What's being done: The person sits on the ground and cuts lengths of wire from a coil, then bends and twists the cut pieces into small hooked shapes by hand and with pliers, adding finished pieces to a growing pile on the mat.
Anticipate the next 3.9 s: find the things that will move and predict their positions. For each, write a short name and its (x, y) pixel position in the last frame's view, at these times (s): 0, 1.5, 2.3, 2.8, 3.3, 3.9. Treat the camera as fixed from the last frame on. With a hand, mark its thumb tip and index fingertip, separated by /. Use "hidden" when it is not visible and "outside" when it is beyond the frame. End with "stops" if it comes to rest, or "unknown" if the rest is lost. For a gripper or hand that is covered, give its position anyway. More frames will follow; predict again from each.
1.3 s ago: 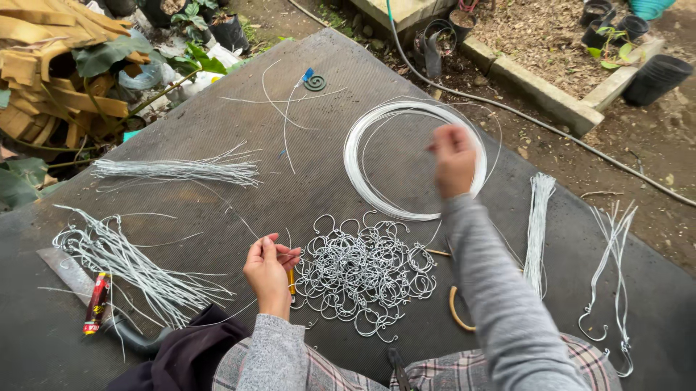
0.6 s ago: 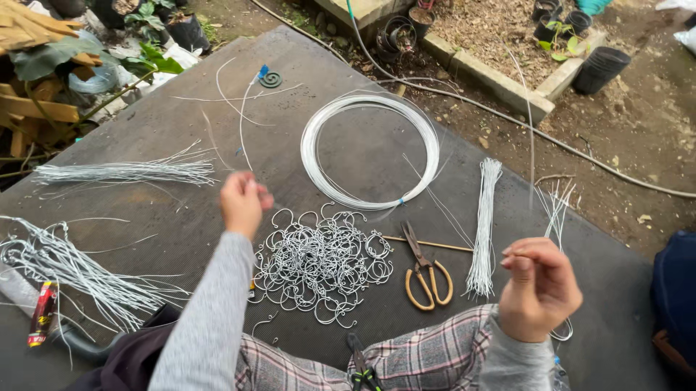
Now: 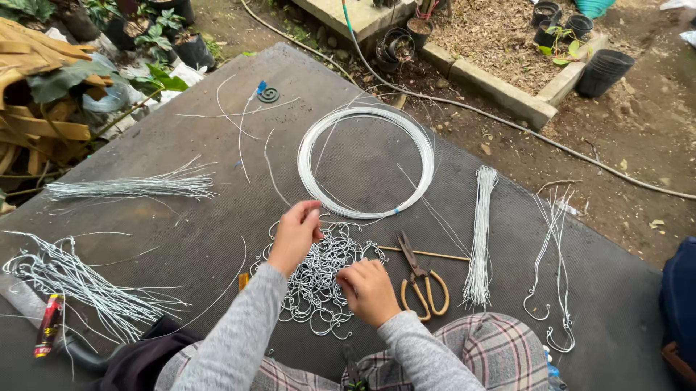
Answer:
long thin wire strand: (332, 241) (269, 104) (267, 97) (357, 162) (393, 175) (371, 190)
left hand: (319, 208)/(324, 201) (215, 262)/(221, 250) (235, 193)/(238, 178) (272, 32)/(284, 35) (380, 132)/(377, 137) (391, 133)/(375, 122)
right hand: (340, 281)/(343, 278) (449, 136)/(446, 137) (451, 164)/(454, 160) (429, 197)/(447, 206) (407, 174)/(415, 175) (361, 230)/(353, 231)

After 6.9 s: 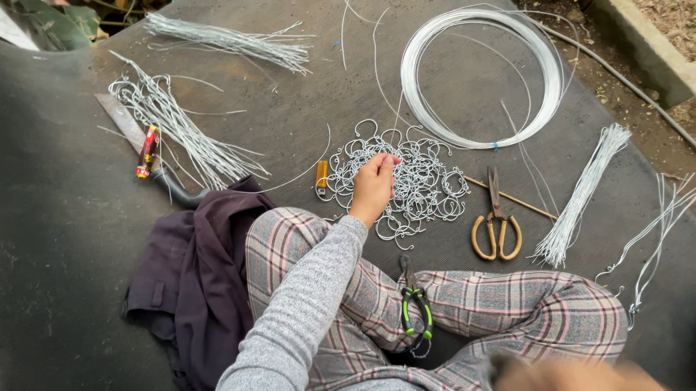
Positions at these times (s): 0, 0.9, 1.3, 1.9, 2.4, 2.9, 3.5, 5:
long thin wire strand: (397, 125) (405, 138) (401, 156) (396, 153) (394, 150) (388, 122) (389, 119) (360, 92)
left hand: (391, 158)/(401, 163) (403, 166)/(413, 173) (357, 119)/(338, 117) (325, 115)/(300, 107) (413, 198)/(421, 192) (404, 190)/(412, 180) (403, 193)/(411, 185) (374, 163)/(372, 144)
right hand: outside/(639, 356) (406, 218)/(410, 209) (404, 223)/(396, 220) (414, 223)/(409, 220) (434, 232)/(439, 222) (548, 231)/(551, 227) (515, 207)/(526, 193) (518, 196)/(517, 192)

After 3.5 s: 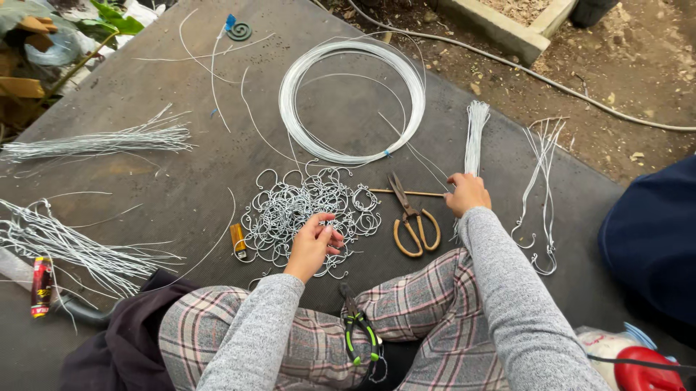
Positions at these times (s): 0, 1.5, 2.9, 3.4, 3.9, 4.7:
long thin wire strand: (295, 159) (257, 145) (280, 140) (317, 131) (286, 149) (283, 166)
folded thin wire strand: (416, 153) (416, 150) (438, 164) (435, 182) stops
curved metal wire hook: hidden hidden hidden hidden (369, 215) (353, 225)
left hand: (334, 220)/(340, 210) (296, 204)/(288, 186) (298, 197)/(292, 177) (324, 210)/(323, 183) (312, 206)/(309, 186) (352, 218)/(353, 213)
right hand: (439, 194)/(443, 179) (438, 183)/(437, 180) (446, 201)/(457, 186) (370, 221)/(375, 218) (365, 206)/(366, 202) (347, 215)/(348, 212)

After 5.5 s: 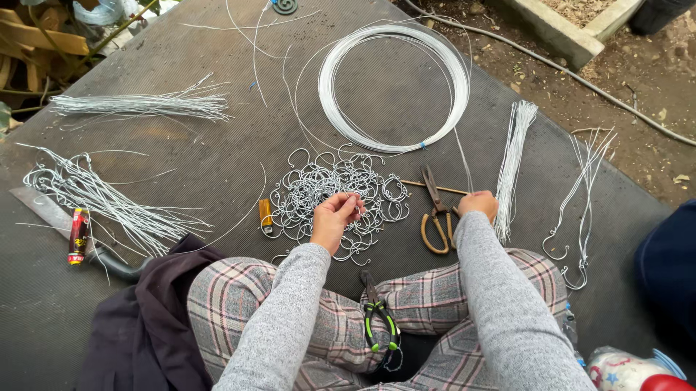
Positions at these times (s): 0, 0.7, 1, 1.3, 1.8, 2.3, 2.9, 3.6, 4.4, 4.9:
curved metal wire hook: (350, 206) (338, 192) (316, 174) (310, 165) (313, 159) (320, 155) (359, 162) (388, 161) (384, 144) (382, 141)
left hand: (359, 185)/(365, 185) (351, 175)/(357, 172) (332, 160)/(335, 158) (323, 152)/(325, 147) (328, 154)/(329, 147) (336, 151)/(342, 148) (372, 161)/(377, 156) (382, 154)/(382, 152) (370, 151)/(372, 155) (364, 152)/(368, 151)
right hand: (467, 188)/(471, 188) (460, 171)/(447, 166) (385, 204)/(379, 191) (383, 203)/(379, 195) (395, 194)/(391, 191) (395, 197)/(392, 195) (389, 201)/(380, 186) (390, 194)/(393, 178) (394, 186)/(386, 183) (396, 185)/(386, 185)

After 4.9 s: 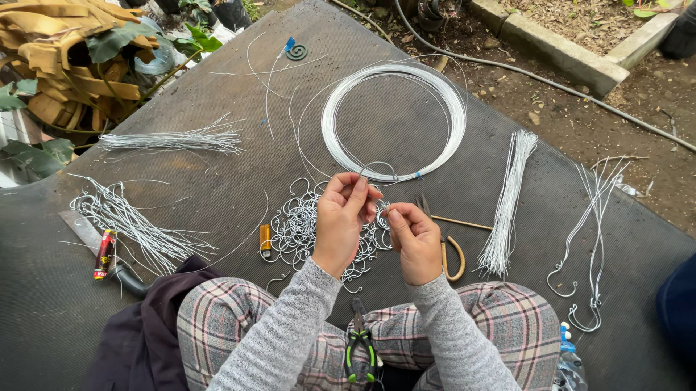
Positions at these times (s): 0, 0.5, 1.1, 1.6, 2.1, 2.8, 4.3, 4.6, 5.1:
green and black pliers: (360, 341) (360, 341) (361, 339) (371, 338) (363, 330) (378, 299) (382, 290) stops
curved metal wire hook: (378, 171) (374, 168) (359, 149) (379, 134) (379, 124) (383, 144) (394, 170) (395, 180) (396, 180)
left hand: (361, 181)/(365, 180) (369, 192)/(374, 193) (353, 175)/(358, 176) (366, 163)/(368, 160) (374, 154)/(374, 153) (381, 172)/(378, 170) (389, 207)/(386, 198) stops
right hand: (395, 213)/(386, 214) (392, 213)/(388, 213) (359, 336)/(384, 329) (389, 353)/(393, 338) (357, 355)/(373, 346) (374, 325)/(372, 327) (387, 320)/(368, 316) (386, 324)/(367, 322) (388, 327)/(387, 339)

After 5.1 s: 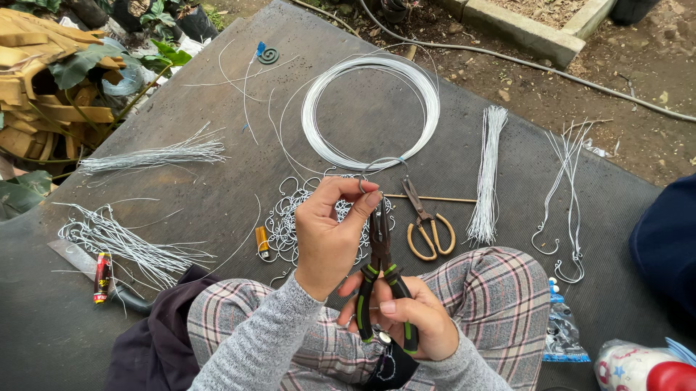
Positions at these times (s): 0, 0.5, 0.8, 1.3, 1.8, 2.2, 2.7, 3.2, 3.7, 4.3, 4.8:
green and black pliers: (382, 272) (381, 273) (382, 273) (385, 271) (407, 262) (420, 227) (430, 230) (431, 230) (433, 229) (425, 228) (419, 228)
curved metal wire hook: (381, 165) (378, 165) (376, 165) (366, 164) (375, 140) (392, 153) (407, 168) (404, 164) (402, 163) (394, 150) (374, 143)
left hand: (377, 196)/(372, 188) (375, 197)/(371, 189) (374, 198)/(370, 189) (371, 194)/(371, 187) (362, 161)/(376, 148) (375, 169)/(389, 160) (386, 180)/(401, 170) (384, 174)/(392, 170) (383, 174)/(389, 167) (378, 168)/(378, 163) (368, 181)/(359, 170)
right hand: (391, 304)/(391, 316) (391, 306)/(395, 318) (394, 303)/(399, 318) (392, 302)/(398, 322) (407, 299)/(410, 297) (426, 263)/(428, 255) (441, 266)/(440, 256) (446, 265)/(449, 255) (444, 262)/(447, 254) (437, 258)/(442, 250) (431, 260)/(425, 250)

